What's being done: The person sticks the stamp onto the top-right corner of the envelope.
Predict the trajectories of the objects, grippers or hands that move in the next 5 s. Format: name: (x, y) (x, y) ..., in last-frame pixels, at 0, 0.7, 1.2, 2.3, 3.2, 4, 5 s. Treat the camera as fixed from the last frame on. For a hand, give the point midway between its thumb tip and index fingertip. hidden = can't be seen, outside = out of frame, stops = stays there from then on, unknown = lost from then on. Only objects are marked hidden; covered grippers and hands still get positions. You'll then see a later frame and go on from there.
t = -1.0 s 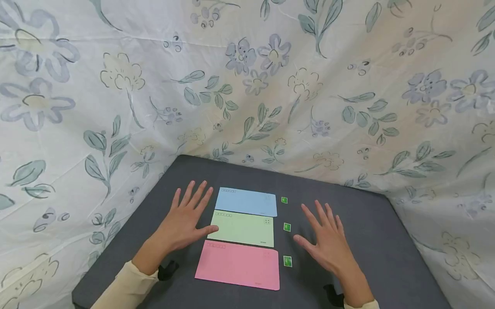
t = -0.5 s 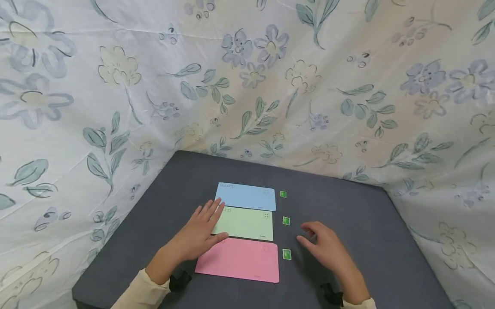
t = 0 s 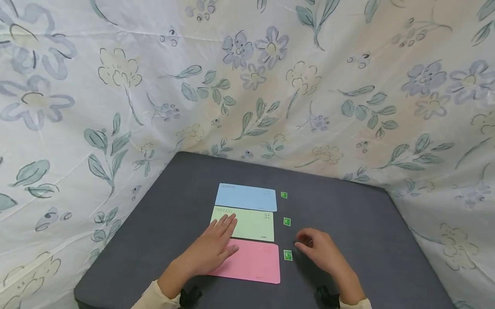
left hand: (239, 234) (247, 251) (252, 260) unknown
right hand: (298, 244) (295, 248) (293, 251) (292, 254) (293, 251) (291, 249) (290, 244)

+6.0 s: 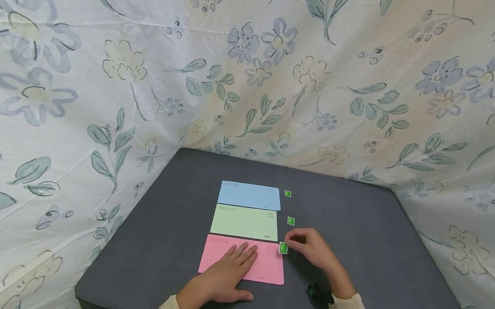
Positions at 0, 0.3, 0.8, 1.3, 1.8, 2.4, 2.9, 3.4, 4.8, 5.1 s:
green postage stamp: (283, 248) (283, 248) (281, 248) (278, 247) (275, 247) (273, 247) (272, 247) (269, 247) (265, 248) (264, 248)
right hand: (287, 244) (287, 243) (285, 243) (281, 243) (278, 242) (277, 242) (275, 242) (272, 242) (267, 243) (267, 243)

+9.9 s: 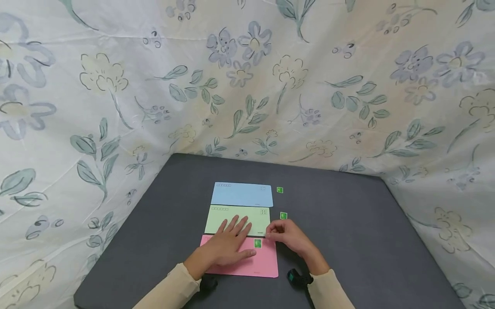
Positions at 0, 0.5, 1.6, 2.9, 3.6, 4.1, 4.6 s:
right hand: (267, 237) (267, 237) (266, 236) (287, 214) (290, 210) stops

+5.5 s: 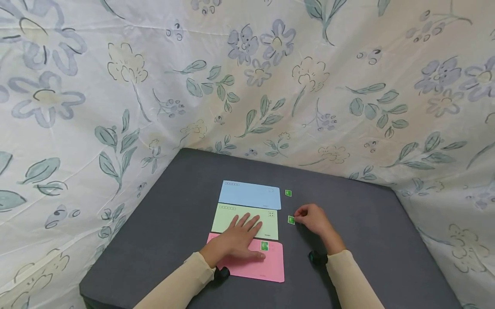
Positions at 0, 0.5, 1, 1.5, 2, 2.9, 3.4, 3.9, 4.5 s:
green postage stamp: (291, 220) (291, 219) (291, 220) (291, 221) (291, 219) (285, 216) (282, 216) (280, 215) (277, 214)
right hand: (297, 219) (297, 219) (297, 218) (296, 218) (296, 216) (290, 213) (286, 212) (284, 210) (282, 210)

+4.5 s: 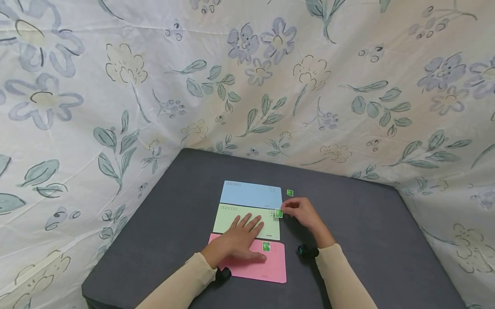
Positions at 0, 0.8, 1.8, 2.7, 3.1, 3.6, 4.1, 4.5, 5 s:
right hand: (284, 209) (282, 208) (280, 208) (278, 207) (277, 207) stops

